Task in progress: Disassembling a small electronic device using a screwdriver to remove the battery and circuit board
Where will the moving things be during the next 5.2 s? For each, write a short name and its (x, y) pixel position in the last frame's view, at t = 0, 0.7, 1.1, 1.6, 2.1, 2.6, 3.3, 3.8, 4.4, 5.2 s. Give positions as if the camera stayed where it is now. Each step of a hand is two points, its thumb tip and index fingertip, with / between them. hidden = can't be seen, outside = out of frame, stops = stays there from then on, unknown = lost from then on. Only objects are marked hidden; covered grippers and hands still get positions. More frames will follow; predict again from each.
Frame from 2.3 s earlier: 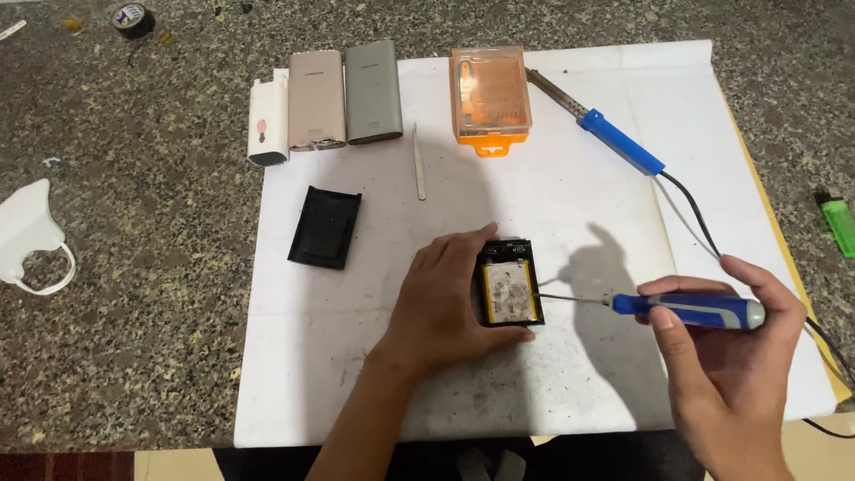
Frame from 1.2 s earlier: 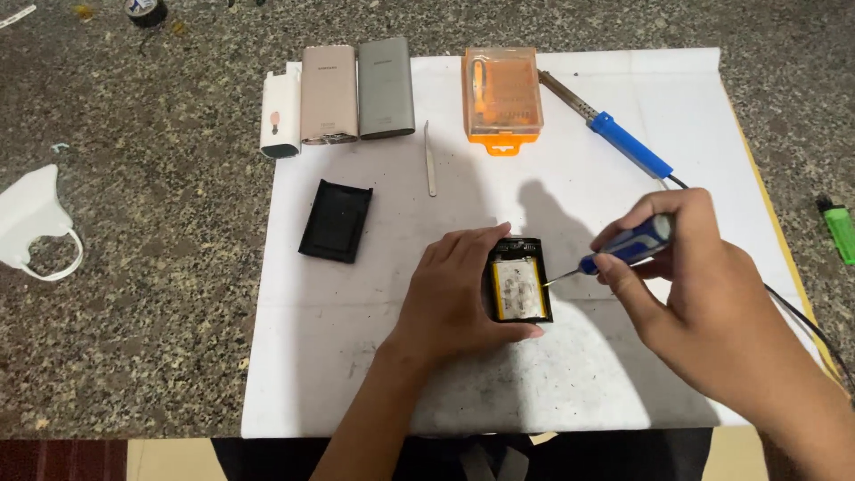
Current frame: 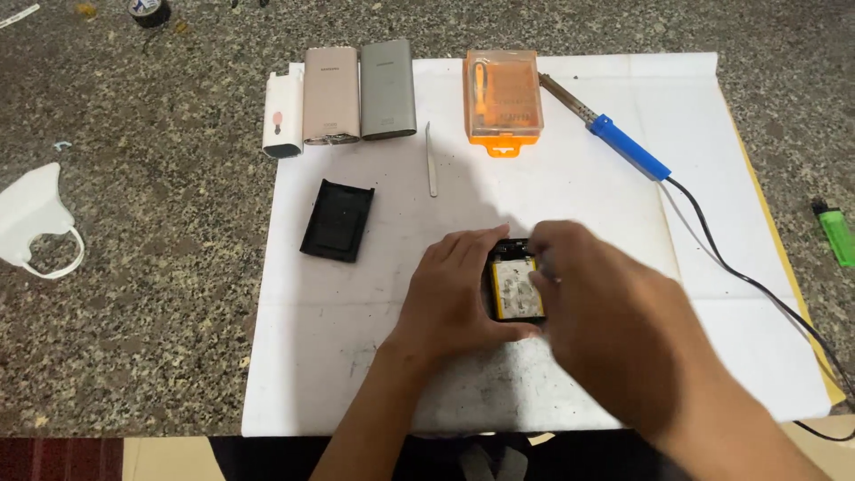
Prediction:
blue-handled screwdriver: (545, 261) (639, 247) (668, 243) (669, 262) (665, 275) (643, 285) (631, 297) (626, 299) (630, 296) (645, 286)
silver battery with yellow edges: (517, 289) (516, 289) (519, 288) (517, 288) (512, 289) (515, 288) (520, 295) (462, 234) (417, 247) (417, 247)
left hand: (536, 335)/(506, 229) (532, 332)/(506, 230) (532, 335)/(506, 230) (532, 333)/(518, 253) (527, 331)/(514, 258) (538, 332)/(513, 256) (530, 299)/(509, 281) (461, 237)/(454, 228) (419, 227)/(369, 199) (506, 266)/(497, 247)
right hand: (546, 292)/(544, 254) (617, 258)/(661, 223) (661, 246)/(708, 217) (678, 266)/(712, 242) (677, 276)/(715, 264) (646, 295)/(687, 276) (639, 308)/(675, 289) (631, 309)/(668, 291) (633, 305)/(673, 283) (653, 293)/(692, 276)

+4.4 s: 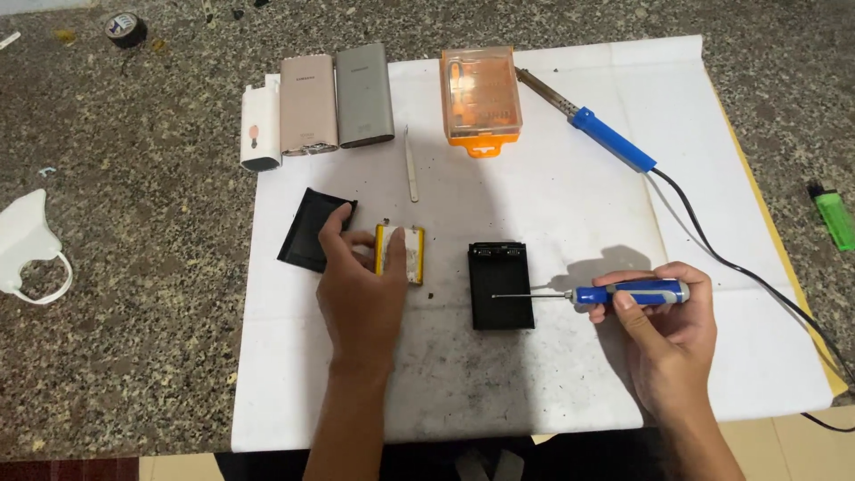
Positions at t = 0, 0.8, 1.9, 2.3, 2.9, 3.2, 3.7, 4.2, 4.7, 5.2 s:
blue-handled screwdriver: (615, 294) (630, 284) (629, 285) (629, 281) (543, 225) (580, 252) (614, 287) (614, 306) (635, 306) (627, 360)
black plastic device housing: (501, 286) (504, 291) (534, 290) stops
small circuit board: (497, 251) (497, 257) (499, 269) (503, 268) (502, 268) (502, 266) (500, 266) (499, 266) (501, 249) (526, 262)
left hand: (398, 235)/(347, 208) (486, 270)/(476, 252) (497, 294)/(487, 276) (493, 292)/(490, 273) (494, 290)/(490, 273) (495, 289)/(492, 274) (495, 286)/(492, 272) (494, 279)/(488, 270) (489, 270)/(490, 262) (495, 288)/(502, 281)
right hand: (618, 303)/(658, 280) (639, 290)/(677, 272) (640, 290)/(673, 271) (627, 285)/(675, 270) (524, 241)/(548, 196) (560, 257)/(599, 226) (617, 281)/(654, 277) (626, 304)/(655, 307) (652, 306)/(680, 302) (618, 301)/(629, 297)

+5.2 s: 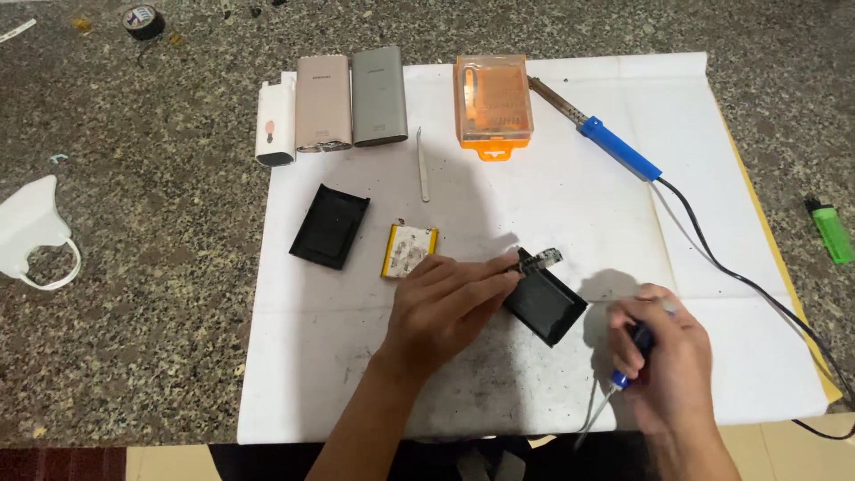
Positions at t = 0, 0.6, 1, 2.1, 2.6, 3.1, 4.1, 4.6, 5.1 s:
blue-handled screwdriver: (631, 361) (608, 385) (589, 402) (609, 384) (613, 383) (608, 391) (619, 391) (584, 319) (553, 313)
small circuit board: (538, 261) (542, 319) (529, 344) (578, 303) (576, 301) (564, 313) (575, 308) (527, 294) (514, 293)
left hand: (507, 286)/(515, 278) (515, 303)/(533, 301) (525, 319)/(536, 315) (539, 331)/(506, 236) (532, 327)/(503, 240) (531, 333)/(506, 243) (531, 328)/(508, 246) (525, 330)/(508, 246) (509, 324)/(510, 245)
right hand: (623, 303)/(634, 300) (561, 320)/(554, 329) (537, 341)/(534, 367) (581, 306)/(585, 345) (582, 308)/(580, 328) (571, 320)/(569, 325) (582, 325)/(603, 346) (534, 297)/(534, 314) (523, 301)/(520, 310)

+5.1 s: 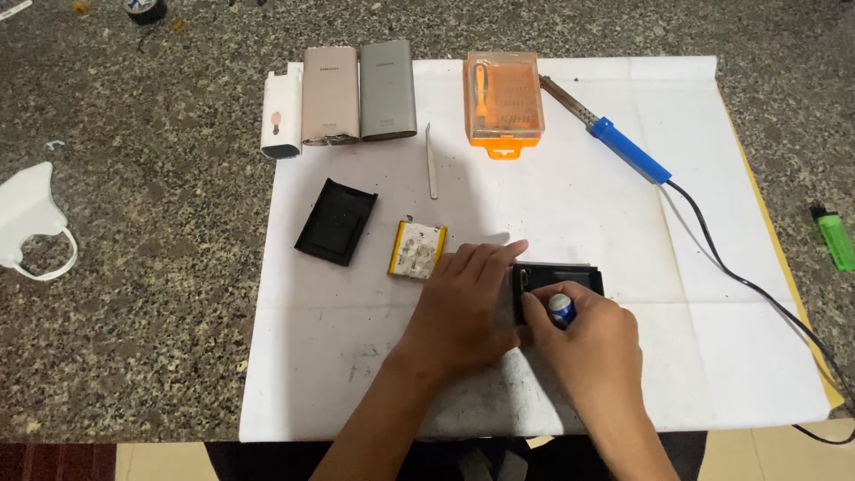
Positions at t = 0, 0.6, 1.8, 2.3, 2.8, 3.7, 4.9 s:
blue-handled screwdriver: (564, 315) (575, 322) (588, 324) (593, 317) (608, 328) (604, 317) (635, 339)
black plastic device housing: (557, 294) (559, 295) (565, 296) (556, 283) (545, 274) (538, 259) (550, 260)
small circuit board: (525, 294) (530, 296) (532, 295) (529, 290) (525, 297) (536, 295) (584, 267)
left hand: (518, 326)/(523, 246) (530, 340)/(528, 260) (545, 322)/(534, 267) (547, 316)/(525, 261) (547, 333)/(522, 263) (537, 307)/(521, 281) (532, 300)/(523, 284)
right hand: (534, 302)/(530, 311) (539, 301)/(540, 306) (546, 300)/(538, 299) (548, 298)/(543, 294) (559, 289)/(554, 282) (556, 306)/(560, 298) (595, 286)/(591, 268)

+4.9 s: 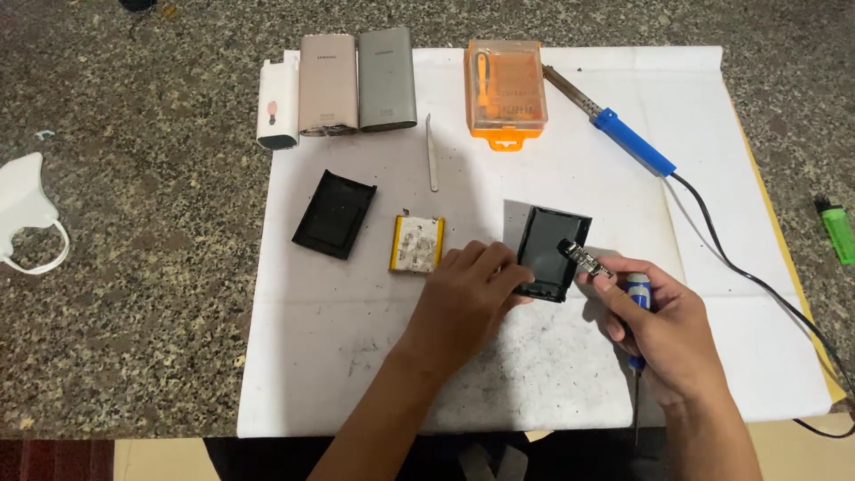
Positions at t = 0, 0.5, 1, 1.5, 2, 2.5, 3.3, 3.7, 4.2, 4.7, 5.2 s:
blue-handled screwdriver: (637, 334) (634, 335) (601, 342) (592, 343) (608, 327) (604, 312) (602, 305) (602, 297) stops
black plastic device housing: (552, 254) (539, 238) (542, 236) (542, 236) (542, 236) (540, 238) (542, 240) (538, 241) (536, 241) stops
small circuit board: (586, 261) (573, 271) (546, 275) (552, 271) (538, 267) (532, 266) (530, 267) (530, 271) (531, 273) stops
left hand: (533, 294)/(524, 278) (518, 280)/(521, 261) (550, 284)/(535, 268) (540, 286)/(547, 260) (532, 277)/(534, 235) (515, 272)/(524, 241) (512, 270)/(518, 241) (519, 269)/(521, 250) (521, 274)/(524, 258) (519, 275)/(524, 265) (521, 274)/(524, 274)
right hand: (597, 280)/(593, 262) (593, 275)/(587, 276) (564, 283)/(553, 273) (554, 281)/(548, 279) (559, 273)/(557, 271) (547, 272)/(552, 270) (545, 276)/(550, 278) (548, 274)/(556, 277) (552, 281)/(556, 281) (553, 281)/(557, 283) (547, 288)/(558, 284)

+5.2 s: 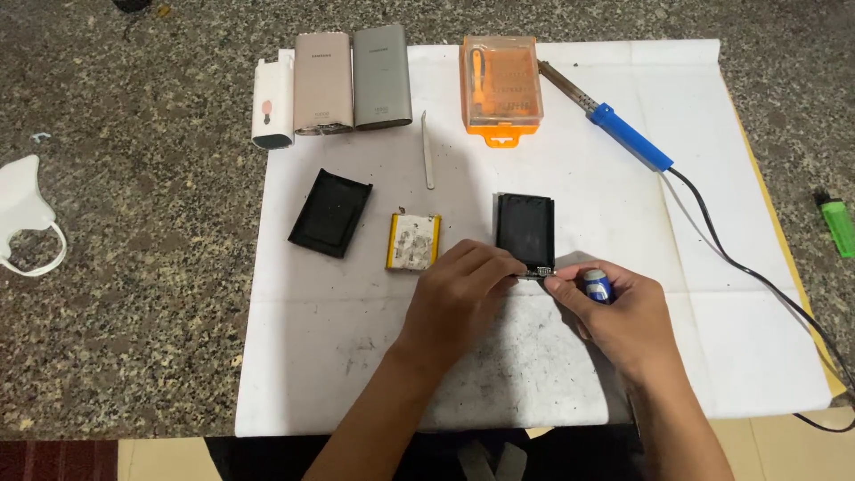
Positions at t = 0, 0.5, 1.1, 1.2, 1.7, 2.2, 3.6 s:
small circuit board: (533, 273) (533, 269) (538, 268) (538, 268) (542, 254) (535, 263) (529, 267)
left hand: (517, 271)/(520, 271) (512, 259)/(522, 265) (514, 258)/(524, 265) (514, 258)/(522, 263) (516, 254)/(504, 236) (518, 271)/(507, 242) (509, 264)/(508, 249)
right hand: (544, 285)/(555, 280) (546, 276)/(552, 277) (549, 279)/(556, 273) (550, 278)/(557, 273) (565, 257)/(557, 265) (556, 254)/(554, 273) (546, 265)/(554, 272)

